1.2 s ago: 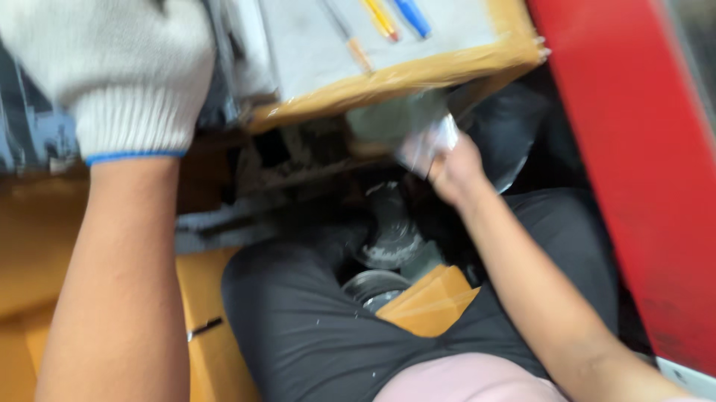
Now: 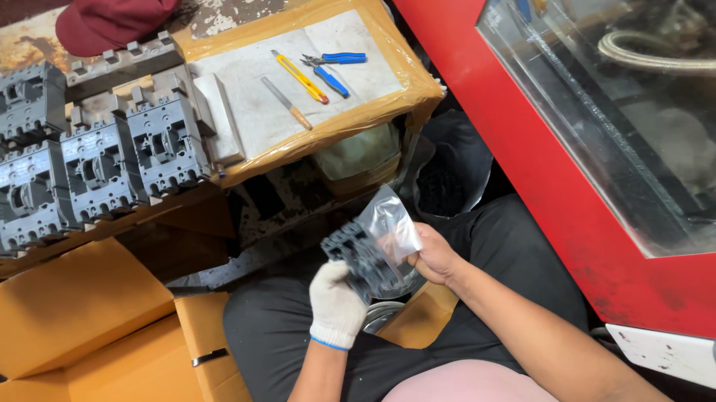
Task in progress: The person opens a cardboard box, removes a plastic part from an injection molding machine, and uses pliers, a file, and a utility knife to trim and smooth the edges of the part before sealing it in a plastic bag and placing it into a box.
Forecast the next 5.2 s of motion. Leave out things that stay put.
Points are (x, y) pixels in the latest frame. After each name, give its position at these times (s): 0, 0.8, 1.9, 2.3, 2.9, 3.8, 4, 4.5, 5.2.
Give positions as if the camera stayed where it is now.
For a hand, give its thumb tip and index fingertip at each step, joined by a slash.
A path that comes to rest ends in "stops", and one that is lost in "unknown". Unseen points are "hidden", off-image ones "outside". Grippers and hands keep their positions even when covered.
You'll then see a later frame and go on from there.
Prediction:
gray molded plastic part: (360, 259) (349, 254) (346, 251) (382, 261) (369, 255) (353, 250) (354, 248) (368, 250) (386, 252)
clear plastic bag: (392, 223) (384, 260) (374, 246) (394, 220) (414, 195) (375, 231) (377, 223) (380, 229) (389, 246)
left hand: (344, 263)/(358, 239) (337, 254)/(341, 237) (324, 244)/(328, 238) (369, 265)/(368, 246) (351, 267)/(352, 253) (341, 261)/(338, 229) (346, 258)/(336, 231) (371, 263)/(356, 233) (366, 257)/(356, 236)
right hand: (398, 237)/(387, 236) (380, 251)/(376, 255) (387, 232)/(379, 246) (410, 209)/(397, 218) (430, 196)/(417, 209) (390, 230)/(371, 253) (391, 237)/(395, 262) (389, 244)/(399, 249) (403, 235)/(414, 244)

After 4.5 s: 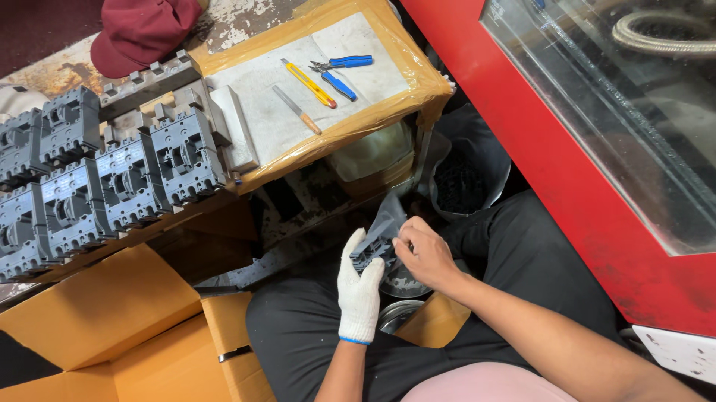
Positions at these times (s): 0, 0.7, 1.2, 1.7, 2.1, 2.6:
gray molded plastic part: (375, 248) (393, 249) (394, 264) (396, 281) (390, 265) (386, 237)
clear plastic bag: (386, 227) (395, 244) (397, 262) (398, 282) (390, 268) (386, 235)
left hand: (378, 261)/(363, 232) (372, 255)/(363, 234) (406, 262)/(405, 247) (362, 248)/(367, 229) (354, 245)/(357, 229) (374, 264)/(364, 234)
right hand: (395, 241)/(406, 246) (409, 232)/(420, 241) (397, 271)/(395, 266) (389, 246)/(374, 268) (393, 246)/(369, 254) (379, 261)/(392, 211)

